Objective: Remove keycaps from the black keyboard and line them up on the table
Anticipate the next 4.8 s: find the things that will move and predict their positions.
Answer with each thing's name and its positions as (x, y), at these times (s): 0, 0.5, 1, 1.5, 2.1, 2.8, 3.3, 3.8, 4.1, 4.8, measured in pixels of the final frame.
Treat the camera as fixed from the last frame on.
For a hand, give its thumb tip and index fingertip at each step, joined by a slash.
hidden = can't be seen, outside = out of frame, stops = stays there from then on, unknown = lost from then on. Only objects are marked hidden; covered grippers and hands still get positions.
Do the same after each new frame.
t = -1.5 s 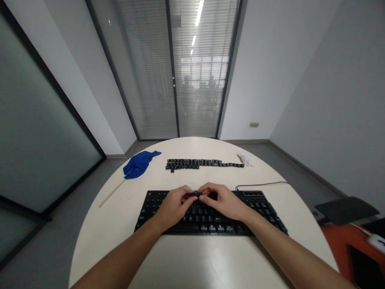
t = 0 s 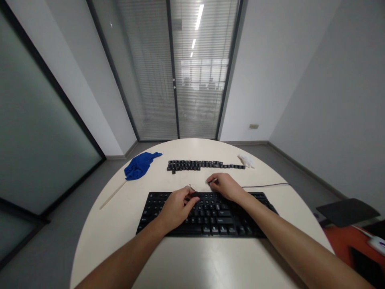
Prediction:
black keycap: (208, 182) (205, 171) (202, 169) stops
left hand: (198, 197)/(197, 199) (198, 197)/(197, 199) (197, 197)/(196, 199) (198, 197)/(196, 198) (198, 197)/(196, 198) (196, 196)/(195, 200) (200, 204)/(198, 207) (197, 194)/(193, 198) (197, 194)/(193, 197) (198, 198)/(196, 200)
right hand: (213, 184)/(208, 182) (206, 171)/(205, 170) (205, 168)/(203, 168) (204, 168)/(203, 167) (212, 200)/(207, 195) unknown

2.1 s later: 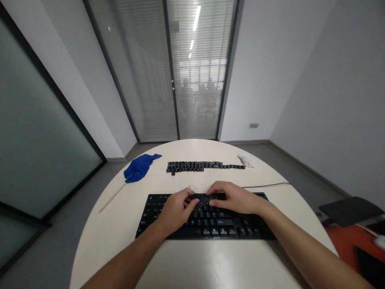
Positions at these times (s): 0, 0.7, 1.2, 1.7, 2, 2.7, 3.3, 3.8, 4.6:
left hand: (197, 199)/(196, 200) (196, 197)/(195, 201) (200, 206)/(198, 208) (197, 196)/(193, 199) (197, 195)/(193, 199) (198, 199)/(196, 201) (198, 198)/(195, 198) stops

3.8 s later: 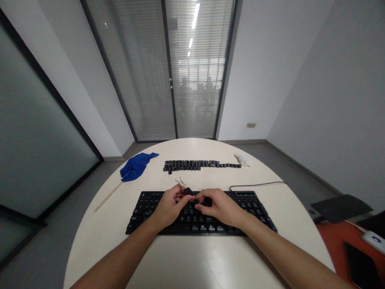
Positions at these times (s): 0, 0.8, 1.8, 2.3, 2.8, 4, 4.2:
black binder clip: (187, 191) (187, 193) (189, 200) stops
black keycap: (197, 200) (196, 199) (199, 193) (202, 194) (203, 194) (209, 180) (206, 174)
left hand: (192, 195)/(191, 195) (191, 196)/(189, 196) (195, 203)/(198, 201) stops
right hand: (197, 207)/(194, 202) (198, 203)/(194, 199) (201, 191)/(197, 191) (205, 193)/(199, 194) (206, 195)/(198, 193) (213, 182)/(208, 178) (210, 176)/(206, 174)

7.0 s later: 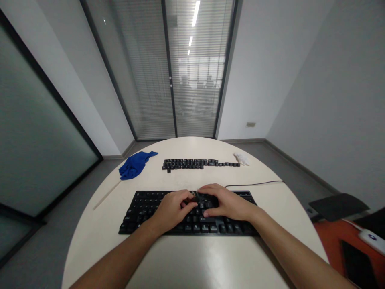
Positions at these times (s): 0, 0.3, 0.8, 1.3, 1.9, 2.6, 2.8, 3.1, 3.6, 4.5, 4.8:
black binder clip: (192, 197) (191, 193) (190, 189) (188, 188) (188, 189) (187, 191) (188, 192) (188, 194) stops
black keycap: hidden hidden hidden hidden hidden (195, 198) (195, 196) (197, 194) (198, 194) (210, 177) (207, 170)
left hand: (196, 203)/(193, 205) (194, 198)/(191, 201) (195, 195)/(189, 197) (193, 192)/(186, 194) (192, 193)/(189, 194) (190, 194)/(192, 193) (191, 194)/(193, 195) (193, 195)/(193, 198) (192, 196)/(196, 197) (194, 198)/(197, 199) (194, 199)/(196, 198)
right hand: (205, 216)/(197, 192) (198, 212)/(193, 203) (195, 206)/(194, 203) (195, 202)/(193, 201) (195, 201)/(194, 199) (196, 202)/(193, 196) (197, 200)/(194, 196) (197, 197)/(195, 196) (200, 192)/(194, 194) (214, 178)/(211, 176) (211, 171)/(209, 169)

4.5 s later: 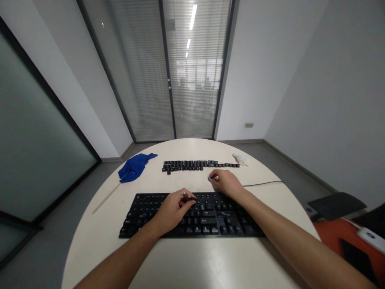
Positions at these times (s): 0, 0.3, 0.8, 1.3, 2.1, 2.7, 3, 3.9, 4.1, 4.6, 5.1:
black keycap: (210, 178) (207, 171) (206, 168) stops
right hand: (213, 179)/(211, 177) (211, 172)/(209, 170) (208, 169)/(207, 167) (208, 169)/(206, 164) (215, 220)/(205, 196) (204, 209)/(201, 206) (203, 207)/(199, 202) (199, 202)/(200, 203) (199, 202)/(197, 200) stops

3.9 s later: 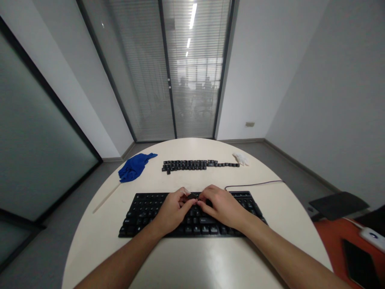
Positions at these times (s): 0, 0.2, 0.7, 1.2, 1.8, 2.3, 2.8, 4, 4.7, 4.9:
black keycap: hidden hidden (196, 200) (196, 200) (197, 199) (199, 194) (213, 180) (208, 168) stops
right hand: (199, 202)/(200, 203) (199, 202)/(197, 200) (198, 202)/(195, 202) (196, 202)/(195, 201) (197, 204)/(193, 201) (201, 194)/(198, 193) (216, 182)/(213, 179) (210, 168)/(208, 165) (215, 201)/(210, 198) (224, 216)/(213, 200)

